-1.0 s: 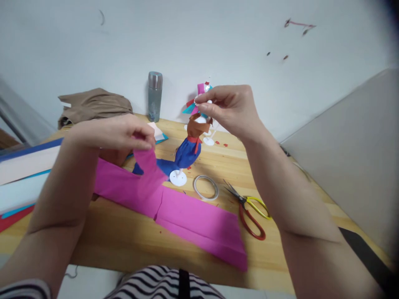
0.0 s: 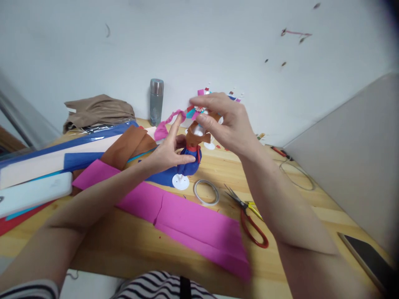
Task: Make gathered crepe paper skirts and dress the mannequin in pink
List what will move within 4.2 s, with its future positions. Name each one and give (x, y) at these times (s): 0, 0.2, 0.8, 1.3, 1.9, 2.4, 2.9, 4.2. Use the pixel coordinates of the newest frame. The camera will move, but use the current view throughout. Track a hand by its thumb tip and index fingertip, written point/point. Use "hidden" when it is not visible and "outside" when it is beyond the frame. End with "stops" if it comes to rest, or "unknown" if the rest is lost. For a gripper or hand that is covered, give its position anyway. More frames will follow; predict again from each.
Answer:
small white mannequin with brown paper bodice and blue skirt: (193, 149) (193, 149) (195, 153) (194, 153) (193, 151) (194, 154) (195, 155) (197, 157)
gathered pink crepe paper skirt: (166, 125) (172, 124) (179, 125) (180, 126) (172, 125) (174, 126) (174, 126) (179, 129)
narrow red crepe paper strip: (198, 152) (198, 152) (197, 153) (204, 153) (198, 155) (197, 159) (198, 163) (201, 165)
narrow red crepe paper strip: (191, 149) (192, 149) (192, 153) (193, 153) hidden hidden (189, 158) (192, 158)
left hand: (196, 160)/(180, 114) (197, 158)/(184, 115) (193, 163)/(189, 120) (193, 164)/(192, 122) (198, 155)/(189, 121) (197, 158)/(192, 123) (198, 161)/(192, 122) (199, 164)/(197, 127)
right hand: (197, 114)/(193, 112) (206, 136)/(213, 135) (208, 148)/(212, 154) (212, 151)/(209, 153) (199, 155)/(201, 161) (198, 159)/(198, 165) (201, 158)/(209, 166) (204, 137)/(206, 142)

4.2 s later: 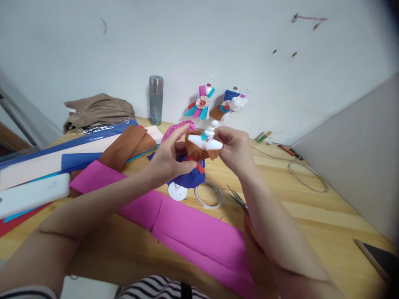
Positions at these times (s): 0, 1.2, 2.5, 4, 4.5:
narrow red crepe paper strip: (200, 167) (209, 170) (224, 184) (219, 172) (219, 172)
narrow red crepe paper strip: (190, 159) hidden (199, 160) (229, 184) (228, 185)
right hand: (204, 137)/(206, 142) (224, 177)/(226, 191) (220, 173)/(219, 176) (227, 154)/(246, 170) (211, 168)/(219, 174)

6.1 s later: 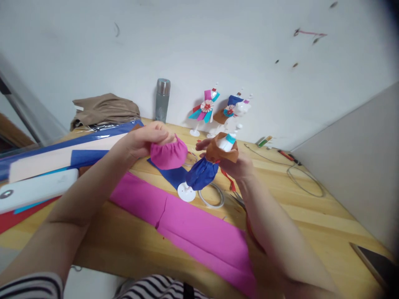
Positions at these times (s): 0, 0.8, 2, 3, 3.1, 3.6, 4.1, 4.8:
small white mannequin with brown paper bodice and blue skirt: (212, 160) (211, 159) (212, 157) (216, 152) stops
gathered pink crepe paper skirt: (169, 154) (170, 163) (186, 192) (208, 196) (208, 187) (209, 174) (208, 172) (206, 168)
left hand: (174, 133)/(152, 146) (138, 167)/(127, 164) (126, 228)/(139, 191) (184, 182)/(176, 186) (189, 174)/(183, 174) (198, 158)/(191, 158) (197, 157)/(190, 155) (200, 152)/(194, 151)
right hand: (223, 150)/(208, 142) (193, 168)/(204, 151) (242, 154)/(235, 145) (233, 187)/(233, 194) (237, 184)/(237, 189) (231, 165)/(232, 169) (228, 160)/(230, 165) (224, 153)/(226, 158)

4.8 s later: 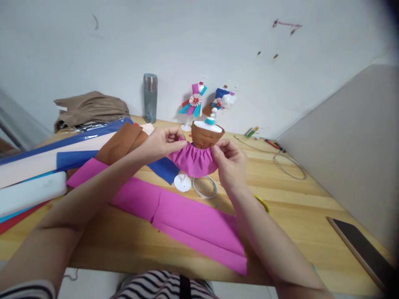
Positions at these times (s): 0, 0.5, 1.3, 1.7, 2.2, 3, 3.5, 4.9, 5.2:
left hand: (188, 145)/(183, 145) (186, 143)/(180, 144) (188, 146)/(180, 144) (190, 144)/(183, 142) (190, 145)/(185, 142) (192, 148)/(186, 146) (192, 146)/(187, 144) (193, 146)/(189, 142) (191, 148)/(193, 146)
right hand: (211, 145)/(213, 149) (209, 144)/(211, 147) (207, 143)/(209, 145) (205, 143)/(207, 145) (205, 144)/(207, 146) (200, 148)/(200, 142) (200, 147)/(197, 140) (199, 147)/(200, 141) (200, 147)/(202, 142)

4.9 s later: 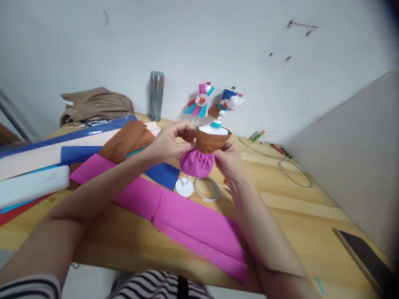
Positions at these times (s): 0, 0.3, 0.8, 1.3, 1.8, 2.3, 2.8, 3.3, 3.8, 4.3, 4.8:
small white mannequin with brown paper bodice and blue skirt: (207, 149) (208, 150) (207, 148) (190, 155) (180, 163) (173, 168) (167, 186) (164, 193) (165, 203) (169, 210) (182, 209)
gathered pink crepe paper skirt: (197, 164) (198, 165) (200, 165) (191, 172) (184, 181) (185, 188) (189, 184) (186, 192) (187, 198) (190, 183) (180, 181)
left hand: (198, 146)/(194, 142) (197, 149)/(199, 146) (205, 159)/(209, 118) (184, 162)/(199, 136) (175, 170)/(195, 145) unknown
right hand: (205, 148)/(206, 141) (205, 148)/(207, 143) (209, 146)/(208, 144) (200, 160)/(201, 159) (193, 167)/(189, 171) (189, 179)/(185, 186) (191, 185)/(186, 189) (188, 188)/(182, 191) (189, 189)/(184, 195) (190, 191)/(196, 196) (198, 190)/(209, 200)

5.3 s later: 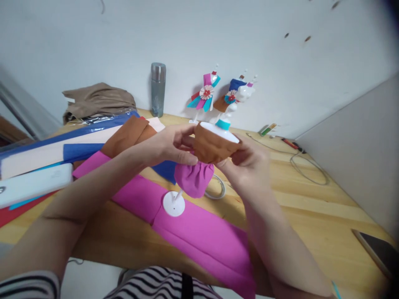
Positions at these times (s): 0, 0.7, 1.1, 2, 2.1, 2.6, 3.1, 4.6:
small white mannequin with brown paper bodice and blue skirt: (208, 158) (204, 144) (204, 144) (208, 144) (205, 145) (185, 129) (181, 127) (203, 135)
gathered pink crepe paper skirt: (194, 178) (193, 166) (193, 165) (202, 166) (200, 166) (186, 143) (184, 141) (198, 148)
left hand: (200, 166)/(211, 142) (207, 150)/(205, 128) (206, 154)/(204, 128) (215, 159)/(206, 160) (215, 155)/(206, 157) (190, 123)/(190, 134) (186, 121)/(188, 132) (195, 158)/(201, 143)
right hand: (211, 155)/(219, 159) (202, 144)/(198, 141) (204, 143)/(200, 141) (207, 140)/(204, 141) (204, 142)/(202, 142) (202, 157)/(199, 139) (204, 150)/(195, 145) (196, 155)/(197, 149)

